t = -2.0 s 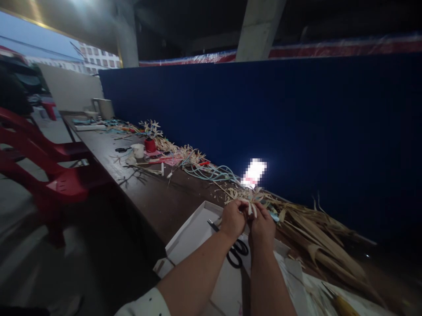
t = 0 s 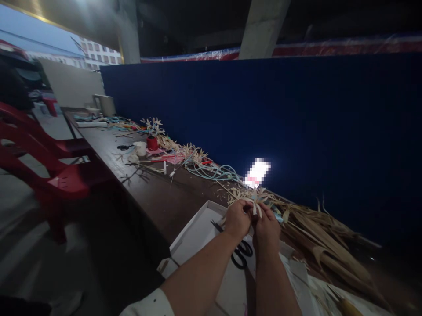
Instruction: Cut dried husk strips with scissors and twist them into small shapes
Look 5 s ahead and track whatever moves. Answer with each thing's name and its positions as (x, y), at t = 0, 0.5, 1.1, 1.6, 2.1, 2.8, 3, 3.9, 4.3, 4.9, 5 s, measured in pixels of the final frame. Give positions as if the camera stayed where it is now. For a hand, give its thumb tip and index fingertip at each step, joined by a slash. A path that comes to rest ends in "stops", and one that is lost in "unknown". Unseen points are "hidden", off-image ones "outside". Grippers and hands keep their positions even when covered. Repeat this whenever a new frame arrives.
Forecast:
left hand: (251, 210)/(253, 206) (251, 210)/(253, 206) (250, 209)/(253, 206) (251, 210)/(253, 206) (251, 209)/(254, 206) (250, 209)/(254, 206) (249, 207)/(253, 204) (254, 201)/(256, 201) stops

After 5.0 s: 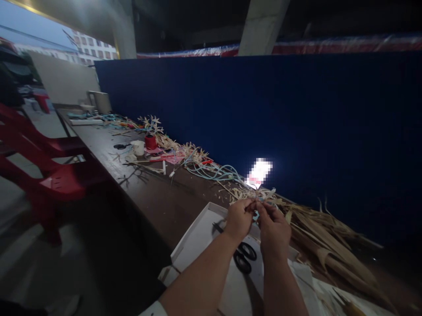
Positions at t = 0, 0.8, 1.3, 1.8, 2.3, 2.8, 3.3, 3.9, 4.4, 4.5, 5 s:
black-handled scissors: (238, 249) (238, 249) (238, 249) (236, 254) (235, 251) (238, 241) (235, 242) (232, 247) (231, 244) (232, 250) (232, 257)
small twisted husk ornament: (262, 197) (266, 196) (237, 187) (236, 185) (236, 184) (205, 165) (199, 175) (207, 182) (218, 191) stops
left hand: (255, 204)/(260, 201) (260, 205)/(262, 205) (240, 195)/(243, 196) (239, 194)/(239, 193) (237, 193)/(238, 193) (205, 168)/(204, 171) (201, 173)/(195, 175) (235, 172)/(230, 175) (263, 200)/(261, 204) (265, 206)/(266, 209) (277, 213)/(279, 213)
right hand: (259, 202)/(261, 202) (265, 202)/(266, 202) (253, 226)/(253, 227) (247, 252)/(244, 244) (245, 261)/(239, 249) (242, 248)/(239, 239) (243, 251)/(239, 241) (239, 243)/(238, 239) (233, 251)/(231, 249) (234, 249)/(233, 250) (243, 247)/(238, 249)

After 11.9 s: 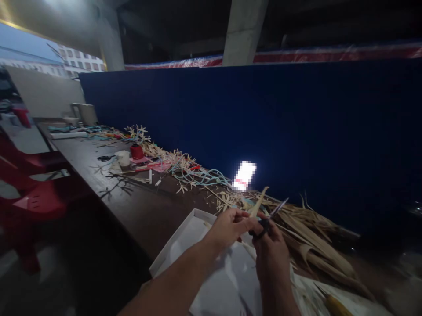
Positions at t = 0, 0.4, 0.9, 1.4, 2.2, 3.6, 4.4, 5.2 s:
black-handled scissors: (268, 220) (266, 220) (249, 227) (232, 225) (232, 226) (234, 228) (235, 229) (237, 227)
tapered dried husk strip: (258, 205) (249, 205) (226, 194) (219, 193) (221, 194) (225, 192) (228, 197) (227, 199)
left hand: (255, 219)/(251, 216) (249, 215)/(246, 217) (233, 204)/(229, 206) (225, 199)/(223, 201) (224, 199)/(224, 200) (226, 201)/(227, 201) (228, 203)/(230, 204) (227, 202)/(227, 206)
right hand: (256, 221)/(260, 213) (254, 221)/(259, 213) (239, 224)/(240, 216) (224, 232)/(224, 222) (224, 232)/(224, 223) (225, 235)/(226, 225) (226, 233)/(227, 224) (229, 234)/(229, 226)

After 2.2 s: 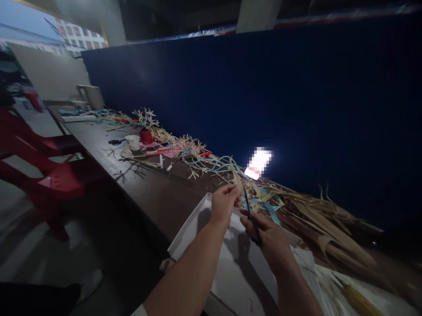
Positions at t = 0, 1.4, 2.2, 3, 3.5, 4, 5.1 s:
tapered dried husk strip: (237, 181) (241, 179) (244, 184) (244, 186) (243, 187) (241, 187) (246, 187)
right hand: (242, 219)/(240, 210) (243, 222)/(242, 212) (244, 220)/(243, 211) (246, 221)/(245, 213) (246, 219)/(245, 213) (247, 220)/(244, 214) (251, 218)/(248, 212)

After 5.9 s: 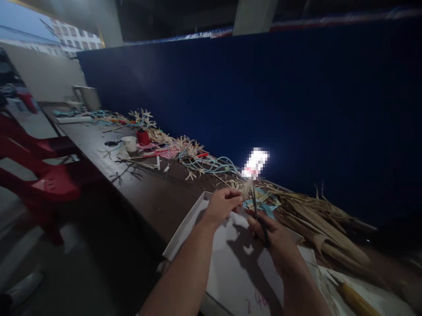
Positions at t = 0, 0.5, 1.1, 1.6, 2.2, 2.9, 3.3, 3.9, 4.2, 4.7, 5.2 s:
black-handled scissors: (256, 213) (245, 219) stops
tapered dried husk strip: (247, 188) (236, 176) (238, 176) (237, 178) (237, 178) (234, 179) stops
left hand: (244, 197)/(243, 195) (236, 190)/(235, 191) (239, 191)/(237, 193) (239, 189)/(238, 192) (237, 188)/(236, 191) (236, 187)/(234, 190) (237, 189)/(237, 192) (239, 189)/(238, 193) (239, 190)/(237, 193) (235, 186)/(234, 188) (237, 188)/(236, 192)
right hand: (249, 217)/(246, 211) (238, 225)/(236, 216) (239, 223)/(238, 212) stops

